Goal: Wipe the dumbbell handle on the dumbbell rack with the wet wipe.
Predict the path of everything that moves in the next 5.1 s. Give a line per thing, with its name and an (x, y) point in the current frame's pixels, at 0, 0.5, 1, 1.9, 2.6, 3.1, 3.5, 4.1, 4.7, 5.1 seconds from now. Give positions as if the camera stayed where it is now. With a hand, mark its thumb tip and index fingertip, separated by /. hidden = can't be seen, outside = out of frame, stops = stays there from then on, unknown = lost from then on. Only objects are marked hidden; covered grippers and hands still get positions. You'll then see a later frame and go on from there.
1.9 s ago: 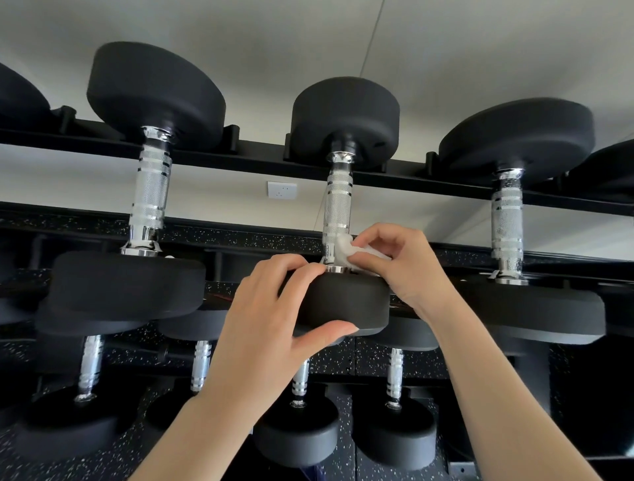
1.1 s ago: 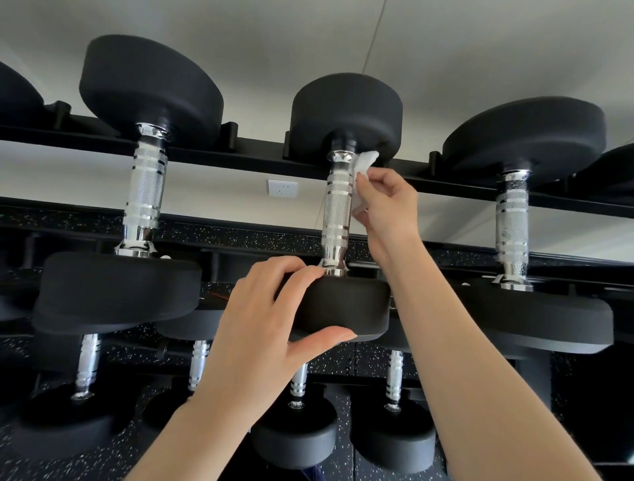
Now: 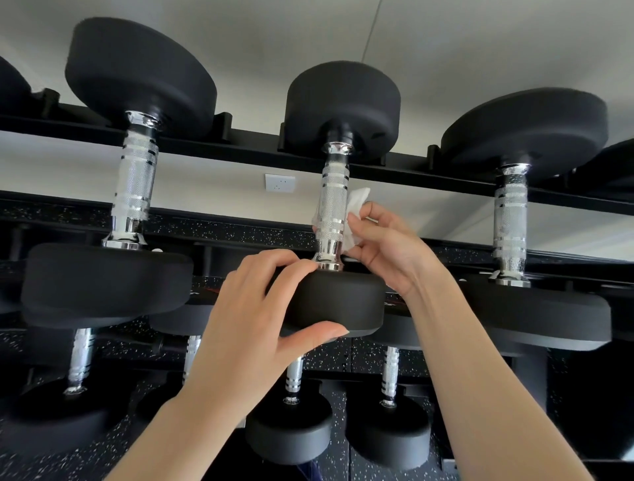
white wet wipe: (351, 212) (350, 238) (328, 246) (321, 217) (331, 149) (375, 216) (534, 214) (525, 172) (513, 185) (521, 269)
left hand: (343, 318)/(313, 266) (342, 320)/(314, 266) (331, 329)/(303, 265) (325, 326)/(300, 265) (325, 325)/(300, 267) (332, 323)/(307, 263) (489, 326)/(445, 272) (586, 334)/(521, 275) (573, 327)/(514, 273) (574, 328)/(514, 277)
right hand: (342, 222)/(352, 222) (341, 247)/(354, 242) (321, 253)/(322, 246) (300, 218)/(306, 215) (324, 147)/(328, 149) (369, 209)/(375, 221) (542, 212)/(544, 207) (537, 176)/(535, 171) (524, 185)/(521, 177) (513, 276)/(524, 269)

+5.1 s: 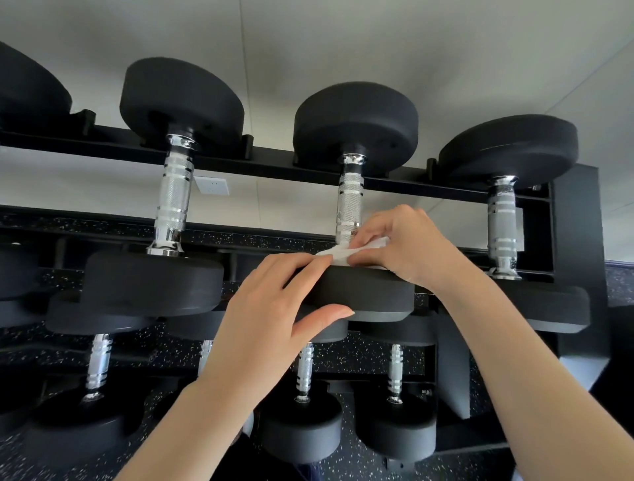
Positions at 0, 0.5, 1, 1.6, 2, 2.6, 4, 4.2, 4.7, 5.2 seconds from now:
white wet wipe: (349, 251) (363, 250) (369, 206) (368, 173) (368, 180) (365, 202) (345, 243) (339, 245) (333, 238) (335, 165)
right hand: (344, 258)/(349, 251) (356, 257)/(366, 252) (364, 196)/(366, 191) (362, 174)/(364, 172) (360, 185)/(373, 188) (361, 199)/(345, 203) (332, 253)/(331, 248) (325, 253)/(322, 254) (318, 237)/(321, 235) (329, 160)/(331, 162)

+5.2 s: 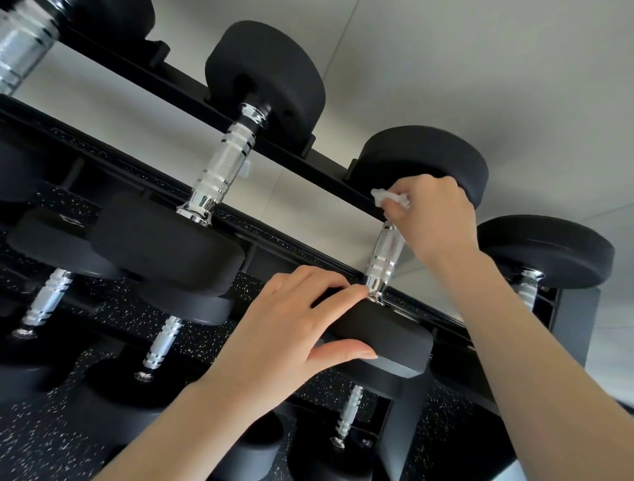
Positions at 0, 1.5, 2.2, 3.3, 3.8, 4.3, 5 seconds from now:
white wet wipe: (390, 198) (587, 325) (542, 279) (524, 361) (535, 309) (547, 289) (527, 301)
left hand: (373, 339)/(362, 287) (561, 430)/(517, 366) (569, 434)/(529, 368) (557, 432)/(514, 366) (569, 434)/(521, 368) (567, 435)/(524, 370) (563, 432)/(517, 368)
right hand: (387, 192)/(386, 194) (585, 318)/(587, 320) (542, 280)/(543, 273) (515, 366)/(521, 363) (527, 308)/(529, 307) (544, 287)/(547, 293) (522, 294)/(530, 305)

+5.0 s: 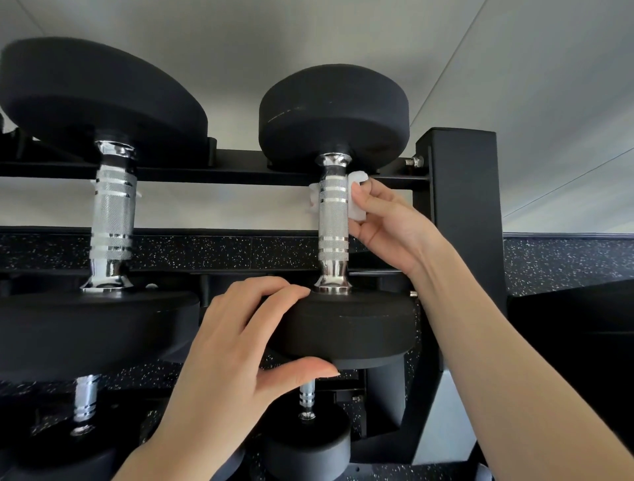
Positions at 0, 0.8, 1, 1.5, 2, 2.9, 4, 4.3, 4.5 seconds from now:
white wet wipe: (353, 195) (347, 271) (350, 267) (315, 268) (317, 264) (317, 162) (448, 264) (470, 378) (436, 452)
left hand: (335, 358)/(309, 290) (335, 359)/(308, 289) (334, 358)/(308, 288) (332, 358)/(306, 286) (332, 356)/(307, 287) (331, 357)/(308, 290) (332, 383)/(292, 286) outside/(261, 380) outside/(273, 440)
right hand: (345, 190)/(355, 198) (340, 280)/(360, 279) (327, 279)/(339, 275) (301, 280)/(307, 274) (299, 278)/(305, 276) (315, 161)/(315, 158) (445, 250)/(450, 264) (472, 363)/(472, 375) (437, 440)/(437, 455)

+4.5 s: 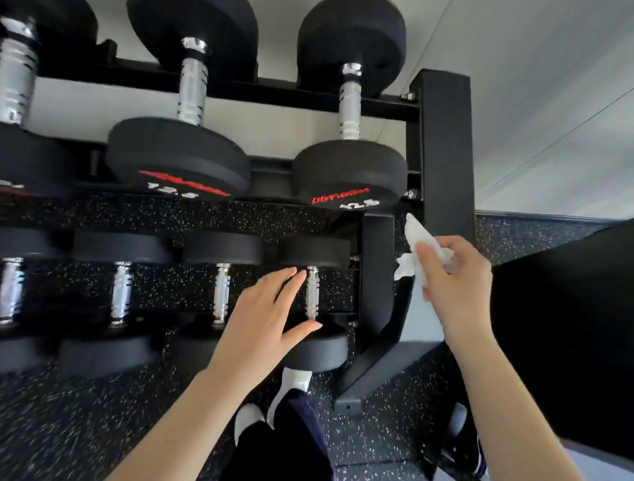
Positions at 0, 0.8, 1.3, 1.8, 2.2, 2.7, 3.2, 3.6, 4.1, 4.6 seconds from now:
white wet wipe: (419, 249) (338, 300) (314, 272) (315, 272) (311, 295) (313, 322) (320, 317) (320, 315) (320, 320) (321, 295)
left hand: (318, 318)/(299, 276) (320, 363)/(303, 328) stops
right hand: (420, 241)/(420, 251) (342, 299)/(342, 296) (318, 274)/(318, 271) (314, 274)/(317, 271) (310, 299)/(311, 293) (311, 324)/(312, 318) (316, 322)/(319, 317) (314, 319)/(317, 315) (314, 323)/(320, 321) (318, 292)/(322, 292)

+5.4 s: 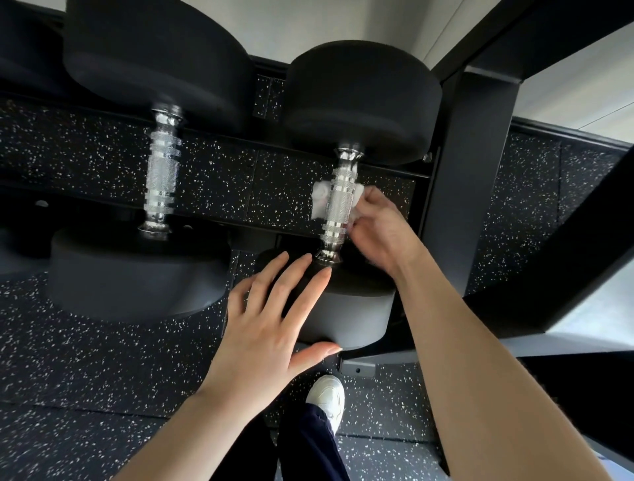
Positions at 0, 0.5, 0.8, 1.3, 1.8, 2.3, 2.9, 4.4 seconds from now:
white wet wipe: (335, 200) (354, 251) (348, 246) (324, 245) (323, 201) (342, 158) (388, 209) (152, 201)
left hand: (336, 335)/(318, 265) (336, 335)/(318, 265) (328, 340)/(312, 263) (320, 324)/(281, 253) (319, 322)/(282, 255) (320, 321)/(283, 254) (306, 331)/(270, 261) (121, 285)/(109, 222)
right hand: (343, 199)/(354, 197) (346, 245)/(350, 241) (332, 246)/(331, 242) (304, 248)/(309, 243) (316, 202)/(320, 190) (334, 150)/(337, 147) (379, 195)/(381, 194) (145, 205)/(143, 203)

